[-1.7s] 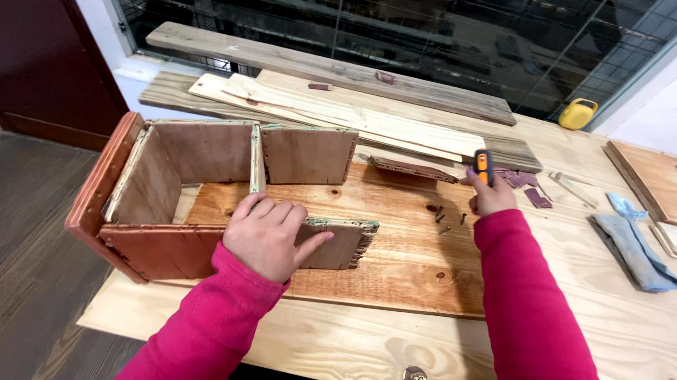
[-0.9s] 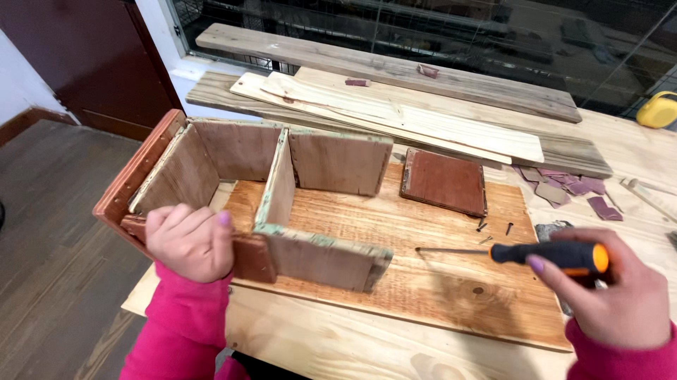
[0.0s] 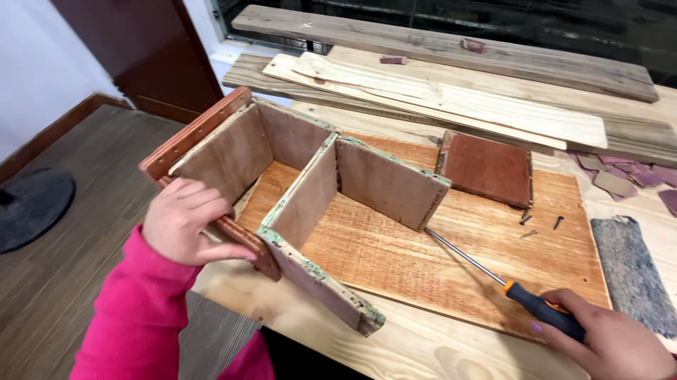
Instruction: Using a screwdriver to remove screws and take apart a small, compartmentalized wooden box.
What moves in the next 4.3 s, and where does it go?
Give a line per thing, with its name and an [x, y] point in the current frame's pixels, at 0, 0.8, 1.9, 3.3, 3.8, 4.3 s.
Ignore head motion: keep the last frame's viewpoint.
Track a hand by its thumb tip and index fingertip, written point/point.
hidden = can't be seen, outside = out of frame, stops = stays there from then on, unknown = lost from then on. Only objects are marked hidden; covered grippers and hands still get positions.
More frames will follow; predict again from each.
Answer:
compartmentalized wooden box: [291, 201] [226, 93] [271, 107] [299, 129] [327, 168] [355, 194]
black and orange screwdriver: [515, 291] [531, 271] [529, 260] [530, 255] [550, 243] [553, 237]
left hand: [259, 263]/[224, 222] [33, 48]/[94, 49] [172, 126]/[209, 153] [199, 137]/[231, 161] [252, 184]/[292, 183] [294, 230]/[340, 254]
right hand: [537, 330]/[542, 308] [559, 308]/[558, 288] [553, 297]/[550, 280] [553, 294]/[548, 271] [566, 289]/[563, 260] [572, 283]/[577, 255]

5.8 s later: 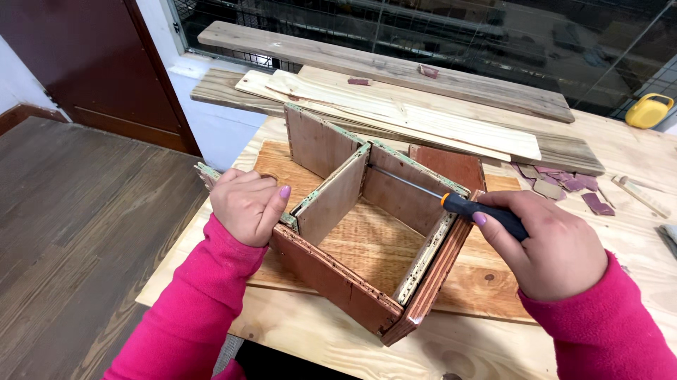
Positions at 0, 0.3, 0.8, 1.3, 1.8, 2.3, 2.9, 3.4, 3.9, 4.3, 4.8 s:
compartmentalized wooden box: [344, 216] [344, 217] [345, 214] [334, 222] [351, 226] [343, 191] [351, 193] [351, 192] [350, 192] stops
black and orange screwdriver: [453, 203] [453, 203] [460, 210] [434, 242] [456, 253] [528, 273] [477, 285] [480, 280] [491, 277] stops
left hand: [284, 183]/[270, 214] [283, 185]/[270, 214] [280, 176]/[262, 204] [303, 119]/[308, 128] [390, 321]/[328, 303] [262, 178]/[252, 200] [350, 262]/[322, 258] stops
right hand: [482, 220]/[483, 200] [485, 216]/[493, 217] [498, 238]/[502, 208] [456, 278]/[431, 269] [470, 292]/[442, 283] [528, 313]/[504, 298] [509, 317]/[487, 295] [515, 306]/[488, 302] [530, 298]/[500, 291] [528, 293]/[493, 299] [521, 307]/[497, 294]

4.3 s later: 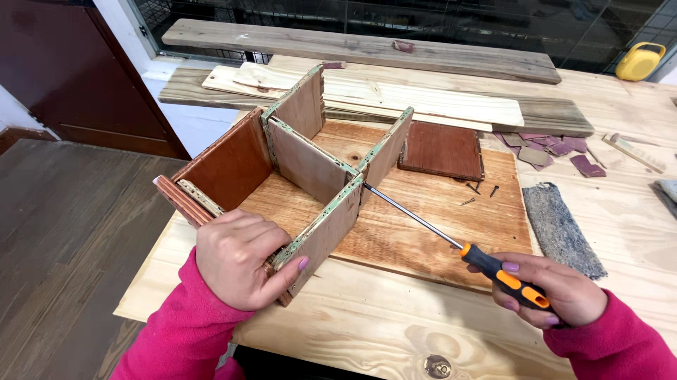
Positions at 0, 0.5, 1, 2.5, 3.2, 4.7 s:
black and orange screwdriver: [470, 252] [468, 254] [472, 249] [481, 245] [479, 249] [484, 227]
left hand: [305, 255]/[277, 254] [306, 254]/[275, 255] [303, 250]/[275, 254] [303, 248]/[279, 251] [301, 247]/[274, 255] [297, 241]/[278, 249]
right hand: [506, 263]/[473, 273] [499, 278]/[476, 267] [532, 271]/[485, 253] [522, 286]/[526, 255] [511, 280]/[537, 266] [514, 250]/[526, 221]

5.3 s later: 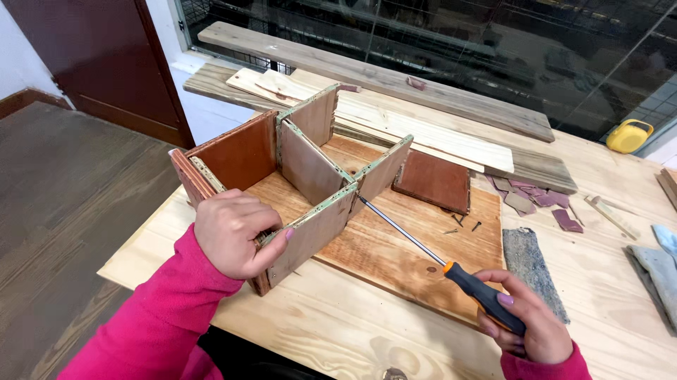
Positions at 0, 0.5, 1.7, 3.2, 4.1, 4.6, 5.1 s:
black and orange screwdriver: [452, 270] [454, 261] [457, 255] [440, 262] [442, 261] [439, 261] [435, 264]
right hand: [501, 294]/[476, 280] [494, 293]/[485, 271] [476, 285]/[494, 267] [474, 278]/[469, 276] [479, 272]/[469, 272] [477, 271]/[469, 272] [466, 282]/[460, 281]

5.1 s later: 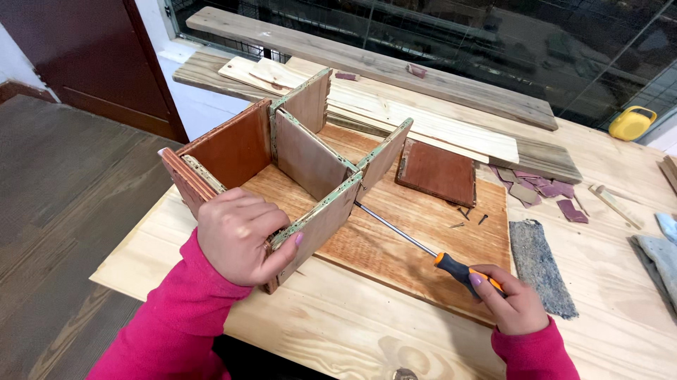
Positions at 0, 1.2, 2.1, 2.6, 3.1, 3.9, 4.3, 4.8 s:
right hand: [475, 278]/[468, 277] [469, 288]/[477, 268] [467, 289]/[470, 269] [465, 289]/[472, 270] [469, 287]/[480, 270] [460, 293]/[461, 286] [454, 291]/[455, 288] [465, 283]/[453, 287]

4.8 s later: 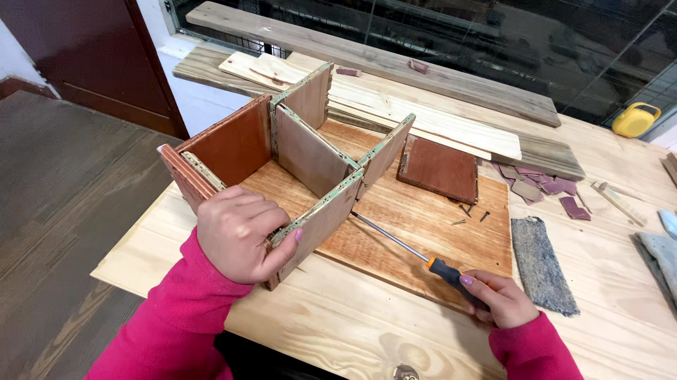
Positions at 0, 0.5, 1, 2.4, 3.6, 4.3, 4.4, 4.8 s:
black and orange screwdriver: [434, 265] [431, 266] [430, 265] [425, 283] [423, 305] [423, 312] stops
left hand: [299, 225]/[280, 231] [300, 228]/[279, 233] [299, 226]/[276, 232] [293, 227]/[271, 234] [284, 240]/[264, 244] [280, 242]/[261, 245] stops
right hand: [466, 280]/[453, 283] [461, 280]/[447, 286] [457, 287]/[451, 279] [447, 298]/[435, 315] [430, 343]/[433, 335] [440, 346]/[430, 355] [437, 348]/[441, 356] [449, 347]/[431, 356]

